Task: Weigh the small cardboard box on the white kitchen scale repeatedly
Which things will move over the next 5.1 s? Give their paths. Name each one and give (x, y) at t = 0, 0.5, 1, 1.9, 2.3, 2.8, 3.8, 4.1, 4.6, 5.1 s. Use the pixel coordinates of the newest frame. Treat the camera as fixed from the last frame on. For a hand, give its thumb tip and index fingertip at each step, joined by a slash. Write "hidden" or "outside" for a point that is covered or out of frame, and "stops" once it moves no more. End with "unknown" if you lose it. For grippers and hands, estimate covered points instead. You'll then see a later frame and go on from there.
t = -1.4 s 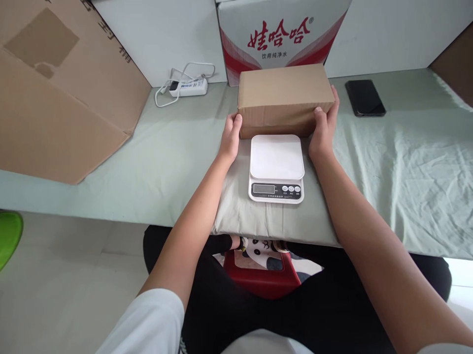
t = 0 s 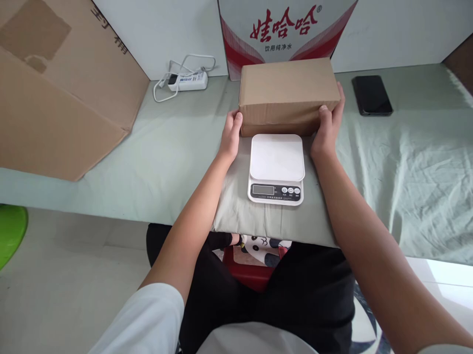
small brown cardboard box: (288, 96) (289, 95) (289, 95) (290, 88) (305, 122) (296, 138) stops
left hand: (238, 108)/(245, 109) (237, 108)/(245, 110) (239, 108)/(245, 109) (235, 113)/(241, 106) (227, 165)/(239, 143) (230, 172)/(237, 143) (235, 172)/(238, 142) (236, 171)/(238, 143) (233, 172)/(236, 141) (231, 174)/(236, 141)
right hand: (320, 111)/(334, 84) (321, 110)/(330, 87) (322, 112)/(327, 90) (320, 110)/(344, 70) (335, 170)/(386, 105) (329, 169)/(362, 123) (330, 166)/(353, 127) (330, 165)/(350, 128) (332, 166)/(359, 127) (333, 169)/(367, 126)

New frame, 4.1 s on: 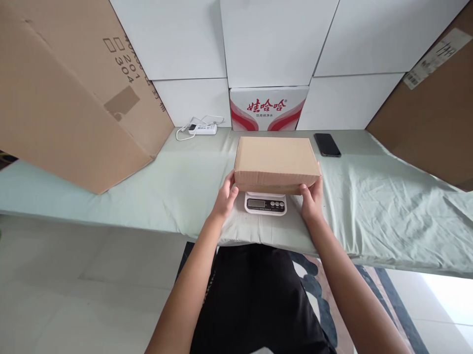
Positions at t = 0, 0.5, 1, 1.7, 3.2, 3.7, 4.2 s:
small brown cardboard box: (276, 164) (277, 164) (276, 164) (272, 137) (271, 145) (276, 150) (276, 161)
left hand: (237, 185)/(238, 169) (235, 186)/(237, 168) (233, 186)/(237, 168) (236, 145)/(241, 141) (237, 149)/(243, 147) (226, 172)/(237, 158) (229, 182)/(239, 168)
right hand: (299, 183)/(310, 162) (301, 184)/(314, 162) (301, 186)/(318, 161) (290, 155)/(306, 130) (294, 153)/(302, 139) (301, 178)/(320, 149) (297, 187)/(314, 164)

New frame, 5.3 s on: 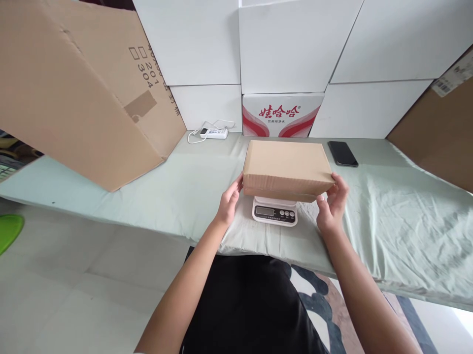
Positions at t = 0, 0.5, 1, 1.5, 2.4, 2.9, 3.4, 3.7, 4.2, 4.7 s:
small brown cardboard box: (287, 170) (288, 169) (286, 140) (280, 149) (281, 150) (281, 145) (286, 157) (288, 166) stops
left hand: (237, 189)/(246, 173) (240, 191)/(248, 172) (254, 151)/(257, 141) (252, 155)/(254, 150) (255, 157)/(250, 143) (254, 156)/(249, 140) (240, 185)/(237, 157) (241, 191)/(238, 163) (239, 194)/(237, 164) (237, 196)/(237, 168)
right hand: (314, 198)/(328, 176) (317, 195)/(331, 172) (308, 159)/(321, 139) (300, 162)/(309, 147) (299, 165)/(316, 146) (301, 163)/(317, 143) (313, 198)/(339, 165) (315, 199)/(332, 169) (318, 201)/(325, 177) (321, 199)/(326, 175)

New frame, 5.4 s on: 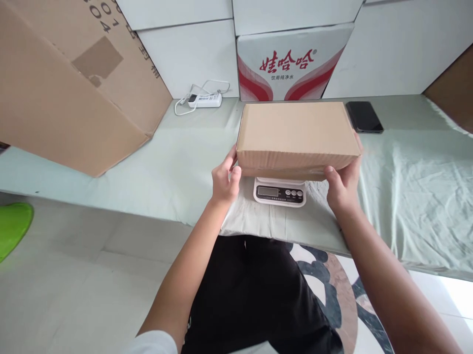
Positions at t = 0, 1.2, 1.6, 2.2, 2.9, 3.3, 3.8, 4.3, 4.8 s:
small brown cardboard box: (297, 141) (288, 118) (288, 117) (288, 117) (290, 116) (290, 116) (292, 115) (307, 105) (296, 142)
right hand: (322, 175)/(347, 132) (310, 129)/(328, 104) (310, 130)/(328, 104) (313, 130)/(327, 105) (312, 130)/(325, 106) (312, 131)/(325, 106) (314, 129)/(334, 103) (333, 147)/(379, 93) (326, 175)/(353, 138)

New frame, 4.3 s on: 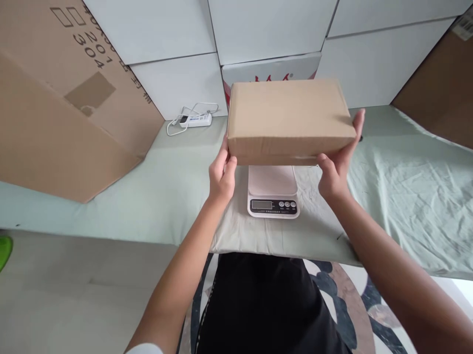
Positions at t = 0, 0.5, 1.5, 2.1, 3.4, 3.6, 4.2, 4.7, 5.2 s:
small brown cardboard box: (290, 121) (284, 155) (283, 153) (283, 153) (284, 154) (283, 152) (277, 116) (273, 130) (275, 128)
left hand: (235, 155)/(233, 135) (237, 180)/(237, 166) (235, 182)/(229, 161) (209, 178)/(199, 156) (231, 178)/(232, 163) (233, 179)/(238, 165) (243, 144)/(238, 129) (242, 161)/(241, 136) unknown
right hand: (316, 159)/(350, 108) (314, 185)/(335, 149) (318, 184)/(335, 149) (348, 169)/(350, 143) (343, 171)/(338, 144) (327, 177)/(332, 146) (296, 143)/(315, 109) (294, 139)/(305, 116) (293, 140)/(303, 118)

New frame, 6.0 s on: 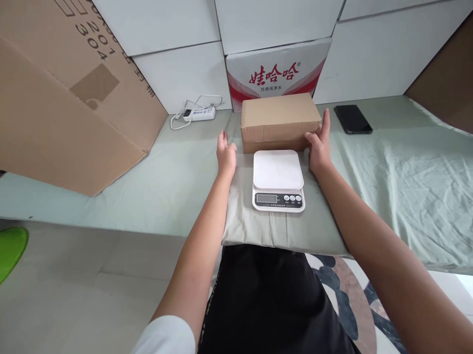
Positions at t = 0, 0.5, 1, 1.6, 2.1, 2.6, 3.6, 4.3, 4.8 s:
small brown cardboard box: (280, 122) (280, 122) (279, 121) (280, 122) (288, 111) (292, 142) (290, 147) stops
left hand: (235, 144)/(223, 127) (238, 148)/(228, 129) (242, 150)/(239, 131) (247, 151)/(246, 130) (250, 145)/(245, 122) (242, 186)/(237, 156) (242, 187)/(238, 160) (235, 181)/(227, 155) (240, 189)/(237, 159)
right hand: (305, 131)/(319, 107) (305, 133)/(318, 109) (305, 133)/(318, 110) (303, 134)/(315, 111) (313, 132)/(334, 96) unknown

